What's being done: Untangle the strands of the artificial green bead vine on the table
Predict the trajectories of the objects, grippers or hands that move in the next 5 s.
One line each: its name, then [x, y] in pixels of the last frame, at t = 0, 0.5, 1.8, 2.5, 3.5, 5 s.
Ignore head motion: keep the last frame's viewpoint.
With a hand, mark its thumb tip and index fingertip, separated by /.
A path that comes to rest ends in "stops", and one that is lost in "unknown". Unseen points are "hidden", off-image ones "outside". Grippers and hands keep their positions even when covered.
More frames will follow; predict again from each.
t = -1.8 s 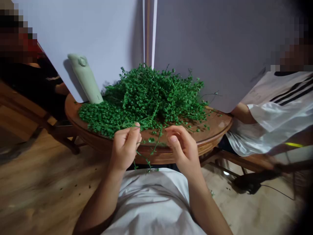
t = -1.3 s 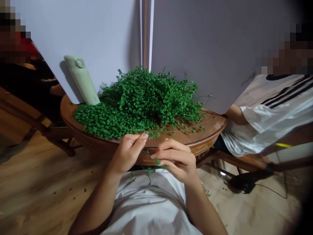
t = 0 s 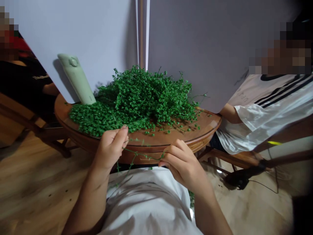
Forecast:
sparse green vine sprig: [136, 155] [106, 151] [152, 135] [139, 181] [131, 183] hidden
left hand: [129, 128]/[121, 147] [108, 123]/[94, 146] [138, 146]/[141, 140] [153, 158]/[143, 172] [135, 164]/[134, 170] [174, 188]/[174, 192]
right hand: [160, 160]/[160, 166] [166, 142]/[158, 137] [183, 128]/[183, 136] [147, 168]/[152, 161] [137, 195]/[134, 165] [218, 164]/[214, 167]

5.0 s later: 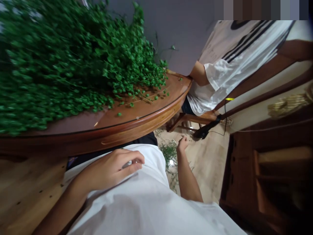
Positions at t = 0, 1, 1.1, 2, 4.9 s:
left hand: [142, 165]/[143, 168] [137, 153]/[136, 158] [137, 153]/[136, 157] [134, 153]/[135, 157] outside
right hand: [188, 127]/[185, 130] [156, 70]/[156, 51] [136, 41]/[128, 13] unknown

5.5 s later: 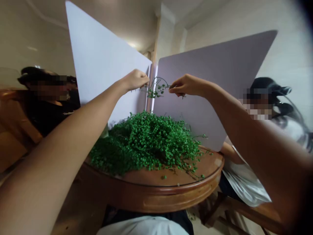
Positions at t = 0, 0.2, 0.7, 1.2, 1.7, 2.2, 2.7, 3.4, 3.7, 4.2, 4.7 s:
green bead vine sprig: [158, 87] [165, 83] [177, 92] [169, 104] [173, 101] [164, 171] [163, 176] [160, 175] [158, 175] [155, 175] [155, 168]
left hand: [147, 82]/[146, 87] [151, 80]/[145, 84] [168, 88]/[158, 94] [151, 95]/[155, 91] [162, 80]/[173, 88] [166, 169]/[162, 170] [160, 182]/[158, 185] [153, 184]/[157, 181] [155, 175]/[151, 180] [144, 163]/[139, 172] [145, 157]/[144, 157]
right hand: [169, 92]/[171, 95] [182, 82]/[183, 86] [188, 82]/[184, 75] [176, 103]/[177, 111] [177, 95]/[179, 100] [169, 156]/[170, 166] [163, 163]/[165, 172] [162, 163]/[166, 172] [163, 164]/[167, 174] [169, 164]/[170, 176] [169, 159]/[173, 174]

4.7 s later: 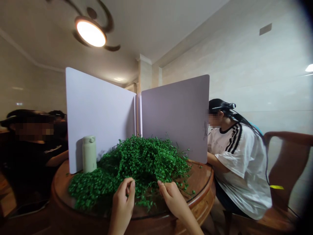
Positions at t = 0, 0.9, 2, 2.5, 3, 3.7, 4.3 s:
green bead vine sprig: [147, 195] [153, 202] [155, 211] [155, 210] [156, 209] [159, 208] [158, 205]
left hand: [135, 183]/[135, 184] [136, 187]/[138, 179] [142, 213]/[153, 201] [150, 197]/[151, 186] [144, 190]/[144, 193] [143, 187]/[141, 200] [142, 185]/[142, 194]
right hand: [158, 181]/[166, 197] [166, 192]/[152, 180] [153, 199]/[156, 208] [150, 199]/[158, 209] [154, 193]/[162, 203] [160, 192]/[169, 204] [161, 191]/[166, 202]

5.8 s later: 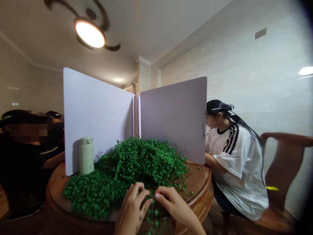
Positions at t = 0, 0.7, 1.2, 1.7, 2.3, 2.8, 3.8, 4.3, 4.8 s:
green bead vine sprig: [153, 209] [145, 208] [142, 208] [145, 208] [144, 208] [146, 211] [148, 208] [147, 211] [146, 212]
left hand: [150, 199]/[150, 196] [147, 201]/[141, 183] [148, 194]/[147, 196] [147, 200]/[149, 190] [150, 199]/[147, 207] [152, 209]/[151, 216] [140, 188]/[142, 184] [149, 200]/[151, 192] [146, 200]/[152, 196]
right hand: [154, 195]/[156, 203] [152, 192]/[151, 198] [147, 201]/[151, 210] [148, 204]/[154, 212] [148, 198]/[152, 209] [153, 194]/[157, 206] [152, 192]/[153, 200] [149, 198]/[148, 205] [151, 196]/[151, 206]

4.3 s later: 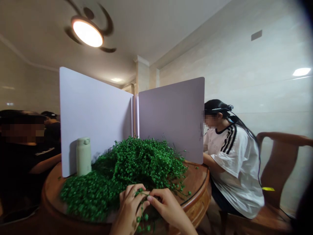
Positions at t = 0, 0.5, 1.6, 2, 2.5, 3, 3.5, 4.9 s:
green bead vine sprig: [145, 211] [144, 213] [148, 209] [148, 211] [147, 214] [145, 212] [145, 215] [151, 217]
left hand: [147, 200]/[149, 193] [144, 200]/[150, 196] [143, 197]/[144, 188] [145, 203]/[148, 197] [145, 200]/[145, 205] [139, 194]/[141, 198] [148, 199]/[143, 197] [143, 205]/[145, 204]
right hand: [147, 198]/[146, 206] [149, 197]/[149, 206] [151, 192]/[149, 198] [148, 202]/[147, 207] [148, 199]/[148, 204] [155, 188]/[156, 197] [148, 199]/[154, 210] [155, 190]/[156, 206]

